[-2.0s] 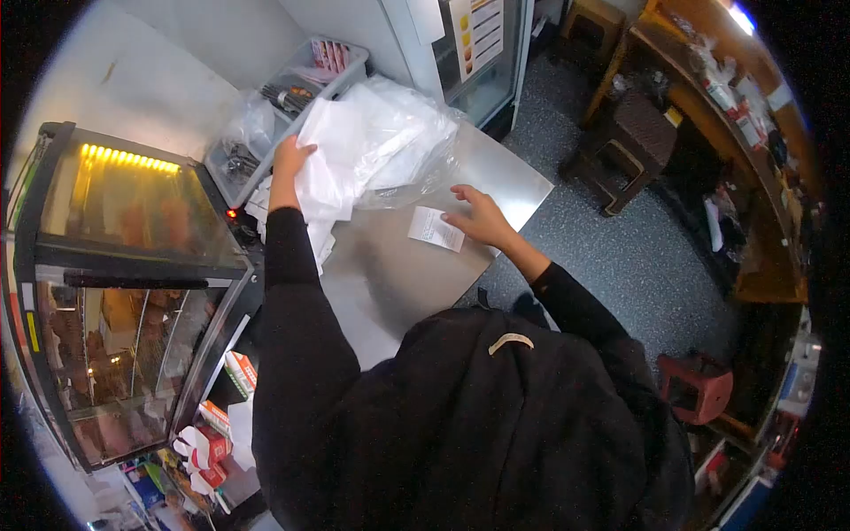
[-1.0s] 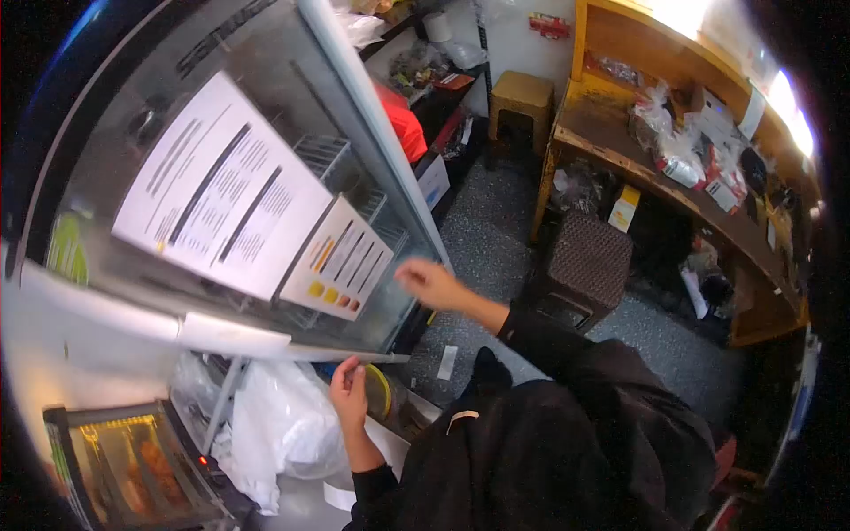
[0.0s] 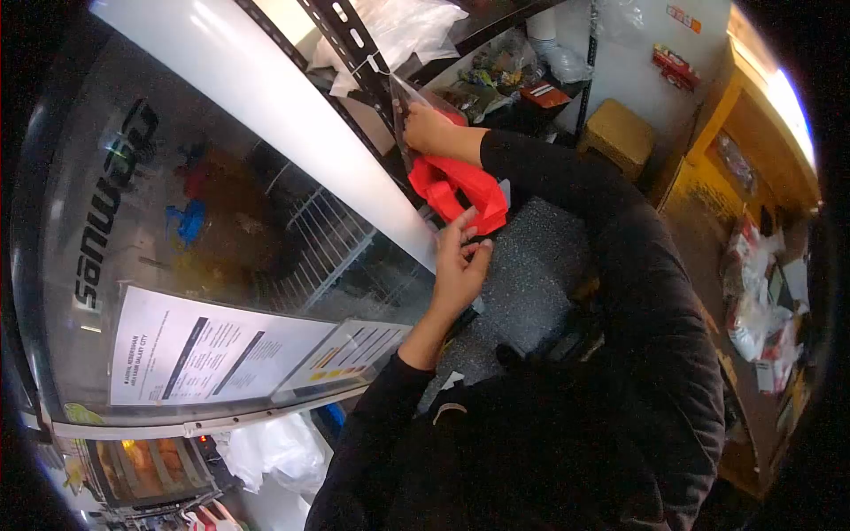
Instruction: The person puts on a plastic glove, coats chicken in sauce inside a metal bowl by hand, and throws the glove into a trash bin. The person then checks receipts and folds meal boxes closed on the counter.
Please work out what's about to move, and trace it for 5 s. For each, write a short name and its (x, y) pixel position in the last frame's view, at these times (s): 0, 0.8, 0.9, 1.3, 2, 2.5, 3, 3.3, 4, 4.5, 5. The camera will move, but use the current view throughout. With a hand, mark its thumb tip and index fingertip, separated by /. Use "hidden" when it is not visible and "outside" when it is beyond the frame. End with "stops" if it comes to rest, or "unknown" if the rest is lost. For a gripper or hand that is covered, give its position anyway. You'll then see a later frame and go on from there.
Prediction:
red fabric tote bag: (449, 173) (437, 170) (436, 165) (393, 122) (418, 421) outside outside outside outside outside outside
left hand: (487, 245)/(471, 214) (496, 225)/(468, 189) (496, 224)/(467, 187) (496, 209)/(469, 170) (417, 488)/(334, 422) outside outside outside outside outside outside
right hand: (417, 140)/(424, 139) (424, 119)/(413, 116) (415, 112)/(408, 114) (380, 56)/(361, 57) (449, 436)/(439, 436) outside outside outside outside outside outside

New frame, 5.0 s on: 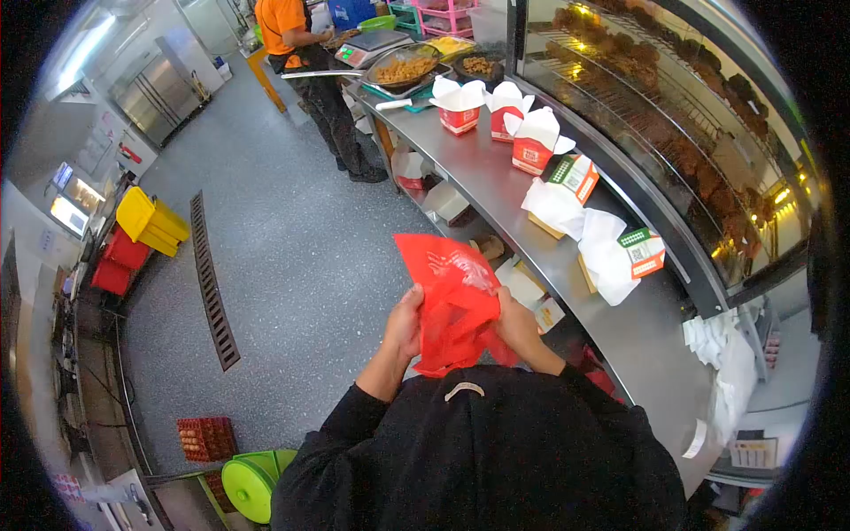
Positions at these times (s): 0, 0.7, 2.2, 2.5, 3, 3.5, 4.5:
red fabric tote bag: (454, 303) (456, 321) (641, 315) (713, 340) (734, 378) (725, 364) (705, 368)
left hand: (421, 284)/(440, 280) (392, 282)/(427, 275) (580, 291)/(596, 263) (651, 325)/(656, 327) (704, 350)/(707, 351) (719, 350)/(724, 341) (687, 354)/(685, 352)
right hand: (486, 317)/(497, 296) (496, 308)/(494, 287) (676, 360)/(681, 340) (745, 382)/(757, 365) (759, 383)/(767, 376) (720, 367)/(724, 356) (708, 403)/(714, 355)

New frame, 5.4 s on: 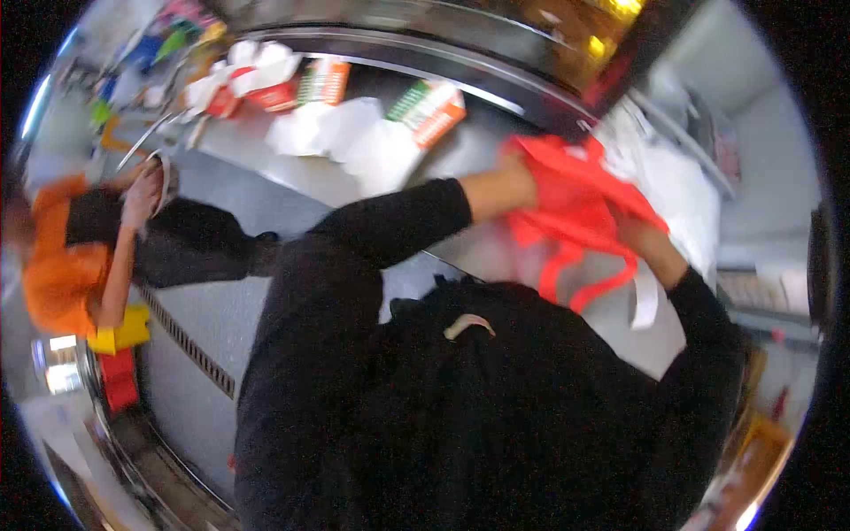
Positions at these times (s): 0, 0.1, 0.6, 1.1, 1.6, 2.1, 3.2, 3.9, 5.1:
red fabric tote bag: (578, 202) (570, 199) (558, 209) (560, 218) (558, 215) (577, 218) stops
left hand: (522, 187)/(524, 167) (522, 176)/(525, 154) (514, 199)/(531, 183) (527, 207)/(537, 203) (508, 194)/(524, 167) unknown
right hand: (605, 220)/(600, 189) (607, 217)/(601, 189) (585, 250)/(577, 229) (588, 239)/(580, 211) (586, 243)/(576, 207) (759, 258)/(767, 181) unknown

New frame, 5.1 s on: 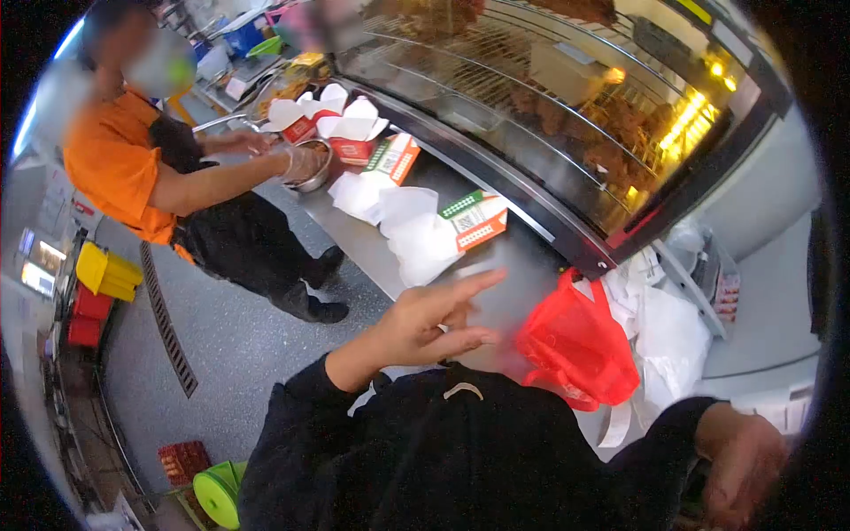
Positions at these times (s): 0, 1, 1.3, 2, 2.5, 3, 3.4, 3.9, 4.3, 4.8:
left hand: (484, 342)/(494, 267) (272, 347)/(259, 298) (147, 360)/(141, 338) (122, 311)/(128, 313) (163, 137)/(167, 133) (190, 75)/(194, 70) (232, 25)/(236, 22) (263, 1)/outside outside outside

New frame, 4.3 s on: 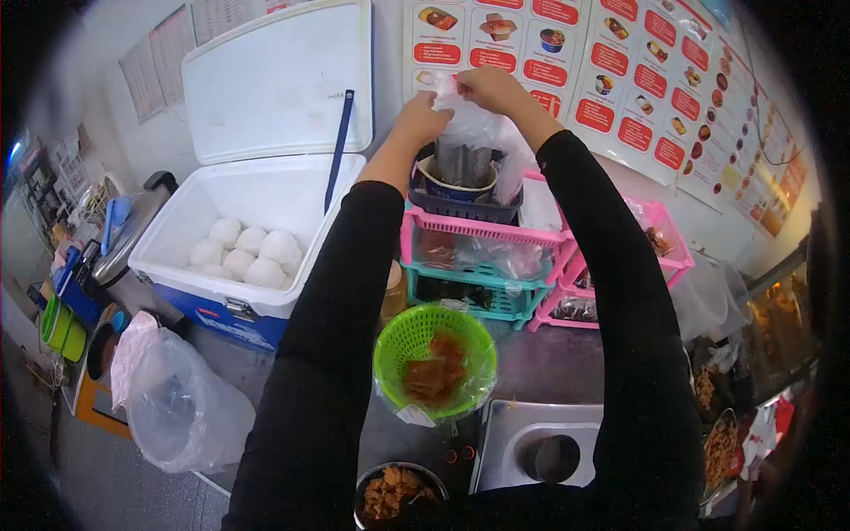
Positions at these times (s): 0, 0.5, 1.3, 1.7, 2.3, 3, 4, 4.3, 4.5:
clear plastic glove: hidden (474, 114) (542, 45) (538, 361) (389, 521) (319, 519) (320, 526) (328, 495) (336, 497)
left hand: (451, 112)/(433, 97) (461, 120)/(443, 110) (464, 93)/(455, 82) (541, 338)/(549, 303) (347, 514)/(357, 502) (278, 502)/(270, 501) (299, 521)/(312, 513) outside outside
right hand: (468, 94)/(466, 92) (469, 83)/(470, 77) (611, 15)/(612, 13) (626, 257)/(627, 239) (461, 507)/(477, 492) (370, 499)/(376, 496) outside (361, 516)/(362, 497) (346, 519)/(344, 494)

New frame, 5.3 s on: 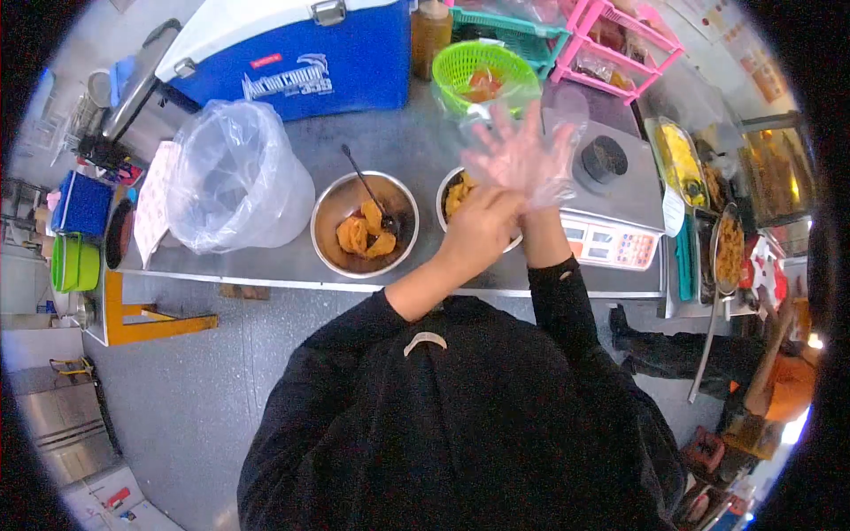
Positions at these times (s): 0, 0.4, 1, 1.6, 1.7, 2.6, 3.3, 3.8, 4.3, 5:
clear plastic glove: (521, 153) (571, 194) (491, 203) (396, 196) (400, 192) (409, 186) (408, 198) (400, 222) (405, 231) (389, 208)
small black ladle: (369, 190) (369, 190) (369, 190) hidden hidden (349, 204) (349, 220) (342, 215) (340, 200) (339, 195)
metal bowl of chicken and sauce: (364, 223) (364, 223) (364, 223) (377, 227) (377, 224) (378, 223) stops
left hand: (513, 217)/(519, 200) (553, 269)/(569, 260) (313, 238)/(309, 236) (344, 195)/(342, 185) (347, 198)/(347, 197) (318, 206)/(316, 209) (311, 235)/(316, 226) (313, 249)/(311, 244) (336, 239)/(331, 236) (347, 247)/(335, 239)
right hand: (574, 136)/(527, 98) (637, 189)/(585, 132) (455, 194)/(454, 170) (360, 213)/(361, 203) (367, 214)/(364, 200) (381, 196)/(365, 178) (382, 216)/(365, 179) (391, 260)/(379, 228) (389, 233)/(351, 227) (374, 236)/(365, 208)

